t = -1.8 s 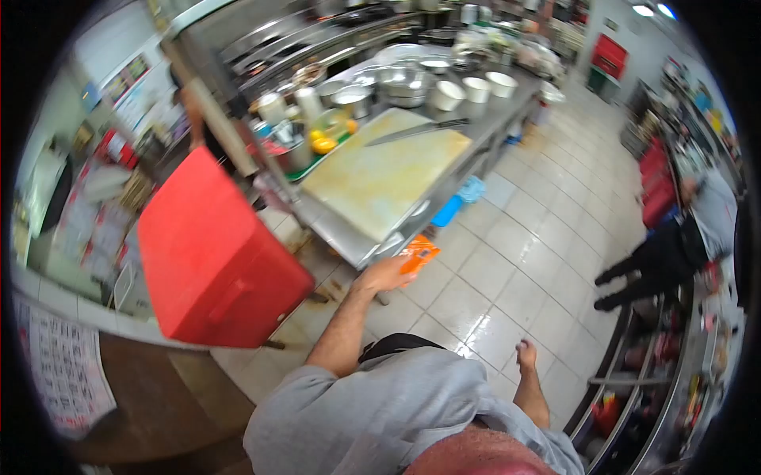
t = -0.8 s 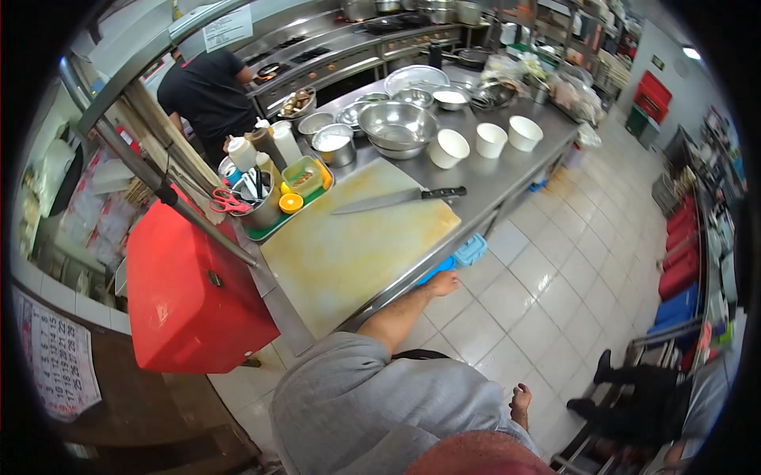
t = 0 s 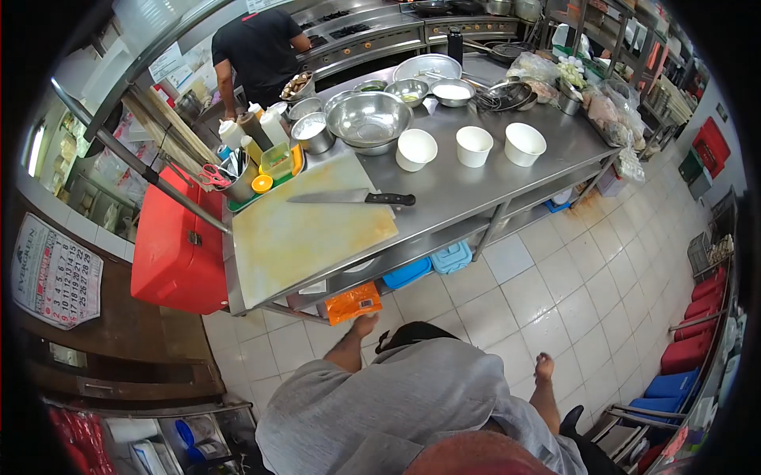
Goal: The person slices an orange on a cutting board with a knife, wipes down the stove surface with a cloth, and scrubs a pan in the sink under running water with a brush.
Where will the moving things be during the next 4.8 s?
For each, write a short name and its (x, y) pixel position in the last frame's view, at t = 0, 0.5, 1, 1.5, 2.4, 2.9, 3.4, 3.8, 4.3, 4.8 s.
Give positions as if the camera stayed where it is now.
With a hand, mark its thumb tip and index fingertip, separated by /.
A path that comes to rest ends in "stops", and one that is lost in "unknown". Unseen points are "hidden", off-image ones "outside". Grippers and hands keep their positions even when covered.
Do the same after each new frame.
left hand: (379, 316)/(371, 323) (424, 301)/(413, 301) (507, 229)/(501, 230) (489, 262)/(481, 267) (502, 289)/(498, 294) (501, 257)/(495, 260) (474, 291)/(468, 293) (474, 288)/(468, 293) (497, 275)/(490, 279) (576, 271)/(573, 267)
right hand: (538, 355)/(539, 352) (545, 327)/(546, 323) (581, 297)/(581, 294) (605, 202)/(603, 201) (574, 152)/(573, 146) (574, 151)/(574, 145) (563, 142)/(565, 135) stops

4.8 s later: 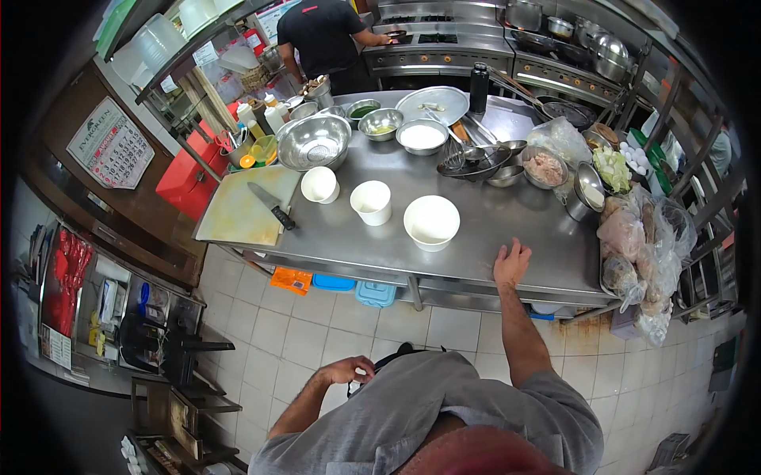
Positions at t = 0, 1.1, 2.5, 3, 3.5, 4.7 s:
left hand: (368, 381)/(373, 376) (358, 374)/(376, 364) (350, 346)/(354, 340) (353, 362)/(354, 358) (330, 364)/(330, 362) (289, 367)/(291, 364)
right hand: (505, 248)/(516, 239) (505, 248)/(516, 239) (505, 248)/(515, 239) (505, 249)/(515, 241) (504, 249)/(512, 240) (386, 276)/(392, 264)

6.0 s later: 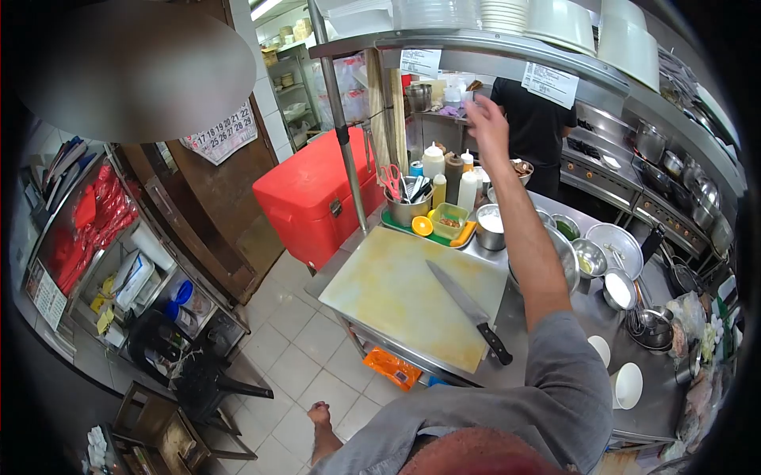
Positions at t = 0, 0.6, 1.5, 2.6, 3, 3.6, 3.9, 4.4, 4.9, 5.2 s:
white paper order ticket: (420, 62) (472, 89) (554, 88) (589, 97) (586, 97) (586, 97) (586, 97) hidden hidden hidden
left hand: (324, 405)/(325, 403) (316, 393)/(317, 391) (324, 377)/(325, 377) (341, 374)/(339, 375) (339, 378)/(336, 378) (304, 363)/(315, 379) (278, 366)/(282, 378) (248, 365)/(249, 371) (233, 322)/(233, 327) (230, 283)/(233, 287)
right hand: (467, 104)/(473, 100) (475, 97)/(476, 99) (558, 91)/(567, 98) (582, 93)/(614, 105) (592, 133)/(611, 138) (414, 236)/(424, 228) (335, 235)/(343, 229) (271, 221)/(275, 213) (284, 169)/(288, 163) (283, 160)/(286, 152)

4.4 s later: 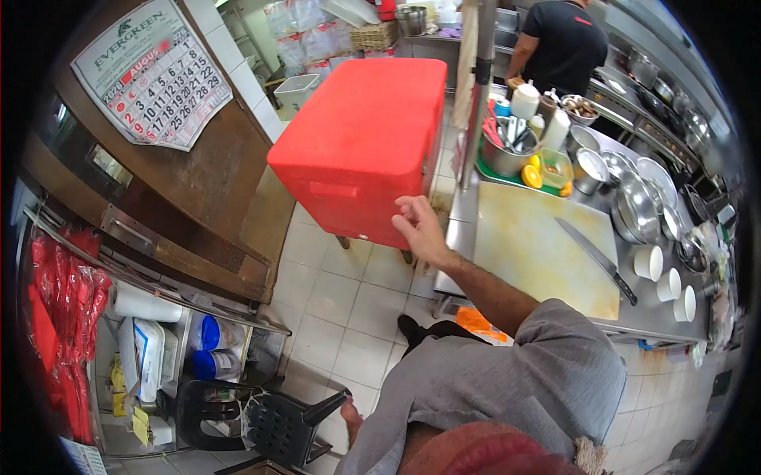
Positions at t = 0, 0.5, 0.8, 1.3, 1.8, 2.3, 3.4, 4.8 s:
left hand: (351, 394)/(355, 399) (301, 350)/(303, 354) (271, 301)/(275, 304) (240, 270)/(241, 274) (242, 216)/(241, 221) (255, 209)/(256, 210) (357, 290)/(359, 286) (555, 408)/(560, 405)
right hand: (397, 218)/(400, 203) (342, 123)/(347, 112) (318, 111)/(320, 99) (333, 104)/(339, 91) (339, 99)/(350, 88) (295, 137)/(303, 129) (346, 408)/(354, 416) outside

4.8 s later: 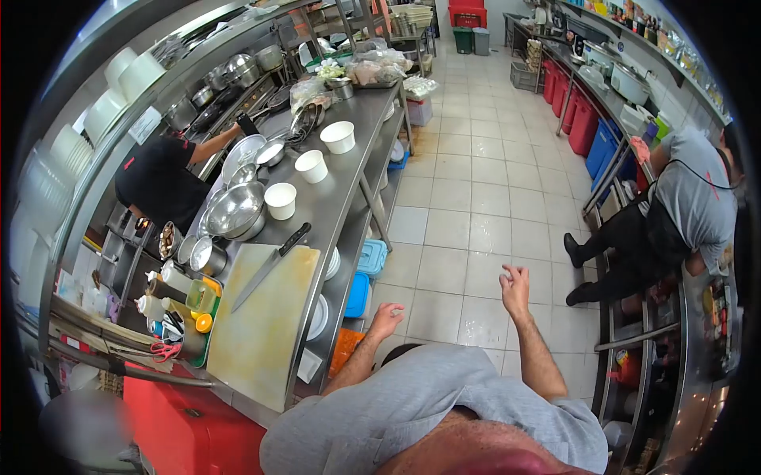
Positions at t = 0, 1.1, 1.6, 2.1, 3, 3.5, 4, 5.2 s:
left hand: (401, 316)/(401, 309) outside (491, 4)/outside (479, 9)/outside (343, 149)/(329, 167) (330, 155)/(319, 176) (398, 196)/(396, 198) (411, 232)/(405, 236)
right hand: (503, 279)/(505, 268) (554, 16)/outside (545, 7)/outside (534, 3)/outside (489, 150)/(488, 148) (491, 168)/(489, 166) (495, 176)/(496, 176) (488, 168)/(489, 170)

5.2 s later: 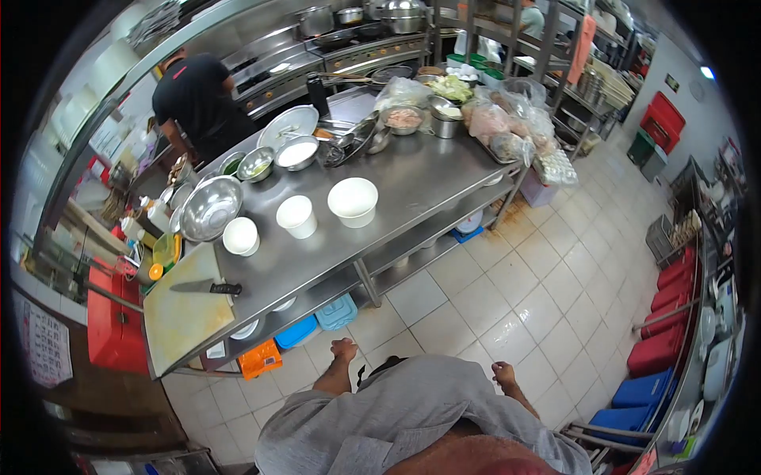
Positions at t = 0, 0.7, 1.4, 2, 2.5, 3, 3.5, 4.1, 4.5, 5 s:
left hand: (355, 348)/(352, 343) (356, 349)/(352, 345) (334, 365)/(330, 362) (330, 355)/(325, 352) (336, 340)/(330, 338) (321, 348)/(317, 347) (314, 342)/(310, 340) (316, 336)/(312, 335) (316, 340)/(311, 338) (313, 344)/(315, 341)
right hand: (492, 365)/(492, 364) (479, 326)/(477, 316) (356, 439)/(273, 458) (314, 331)/(294, 351) (369, 203)/(327, 158) (389, 205)/(387, 191) (383, 206)/(382, 197) stops

